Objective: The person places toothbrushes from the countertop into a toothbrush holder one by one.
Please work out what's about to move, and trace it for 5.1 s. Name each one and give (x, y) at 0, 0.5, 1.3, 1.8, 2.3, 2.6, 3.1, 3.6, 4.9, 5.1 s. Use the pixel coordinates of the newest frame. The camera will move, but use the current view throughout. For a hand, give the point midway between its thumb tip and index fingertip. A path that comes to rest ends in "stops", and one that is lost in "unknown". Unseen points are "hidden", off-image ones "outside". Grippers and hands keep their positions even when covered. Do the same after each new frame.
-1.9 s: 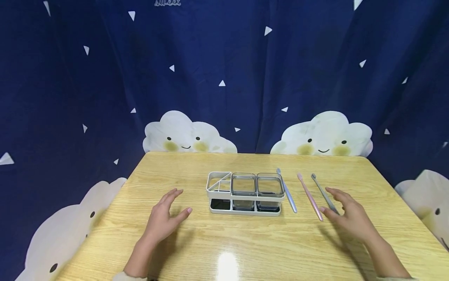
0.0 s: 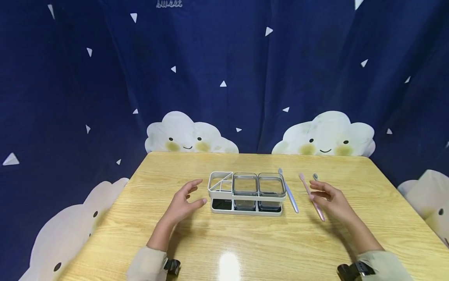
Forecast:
left hand: (206, 189) (210, 187) (213, 182) stops
right hand: (312, 189) (307, 187) (301, 184) (298, 183) (294, 182) (293, 181) (292, 182) (290, 184) (286, 186) (287, 187)

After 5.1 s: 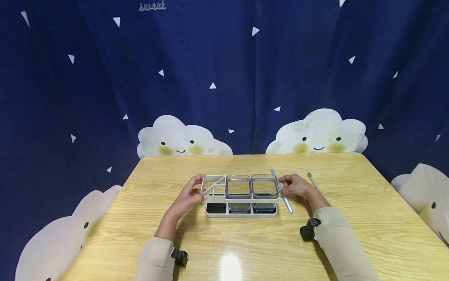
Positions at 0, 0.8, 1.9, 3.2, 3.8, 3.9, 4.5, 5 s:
light blue toothbrush: (282, 191) (282, 191) (283, 189) (290, 186) (293, 180) (293, 178) (293, 173) (289, 166)
right hand: (281, 187) (282, 187) (284, 184) (291, 182) (295, 177) (295, 175) (294, 170) (291, 164)

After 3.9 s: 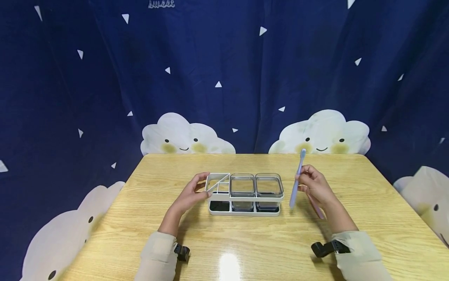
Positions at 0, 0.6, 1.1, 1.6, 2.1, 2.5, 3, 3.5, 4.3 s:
light blue toothbrush: (297, 178) (298, 172) (295, 166) (290, 162) (283, 157) (274, 155) (263, 156) (247, 156) (234, 165)
right hand: (300, 175) (299, 170) (296, 163) (291, 158) (284, 153) (277, 152) (265, 152) (250, 154) (237, 162)

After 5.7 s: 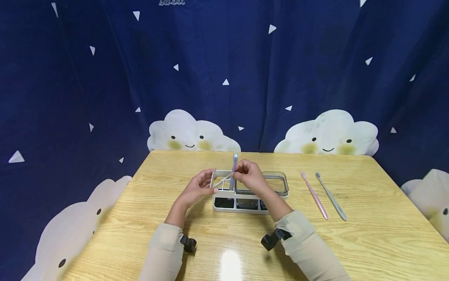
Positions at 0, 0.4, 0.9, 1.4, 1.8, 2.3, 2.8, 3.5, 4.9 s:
right hand: (235, 173) (234, 176) (235, 177) (246, 171) (255, 171) (263, 175) (271, 176) (289, 175) (310, 181)

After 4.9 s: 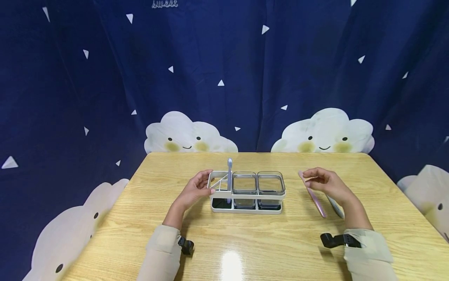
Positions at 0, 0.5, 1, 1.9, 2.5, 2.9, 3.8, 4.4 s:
gray toothbrush: (332, 201) (332, 201) (332, 201) (332, 201) (332, 201) (322, 175) (330, 193) (330, 198)
right hand: (306, 180) (308, 181) (311, 182) (309, 185) (308, 186) (308, 188) (308, 190) (310, 186)

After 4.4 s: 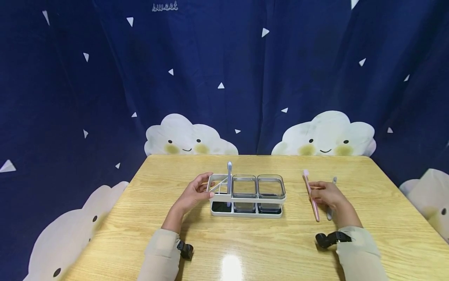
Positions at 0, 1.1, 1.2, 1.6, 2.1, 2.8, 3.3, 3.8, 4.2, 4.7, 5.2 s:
pink toothbrush: (311, 195) (311, 194) (311, 193) (308, 191) (307, 187) (301, 182) (297, 178) (292, 174) (286, 170) (277, 169) (269, 165)
right hand: (311, 189) (311, 186) (311, 185) (309, 184) (306, 180) (301, 175) (297, 173) (292, 170) (286, 169) (280, 164) (271, 162)

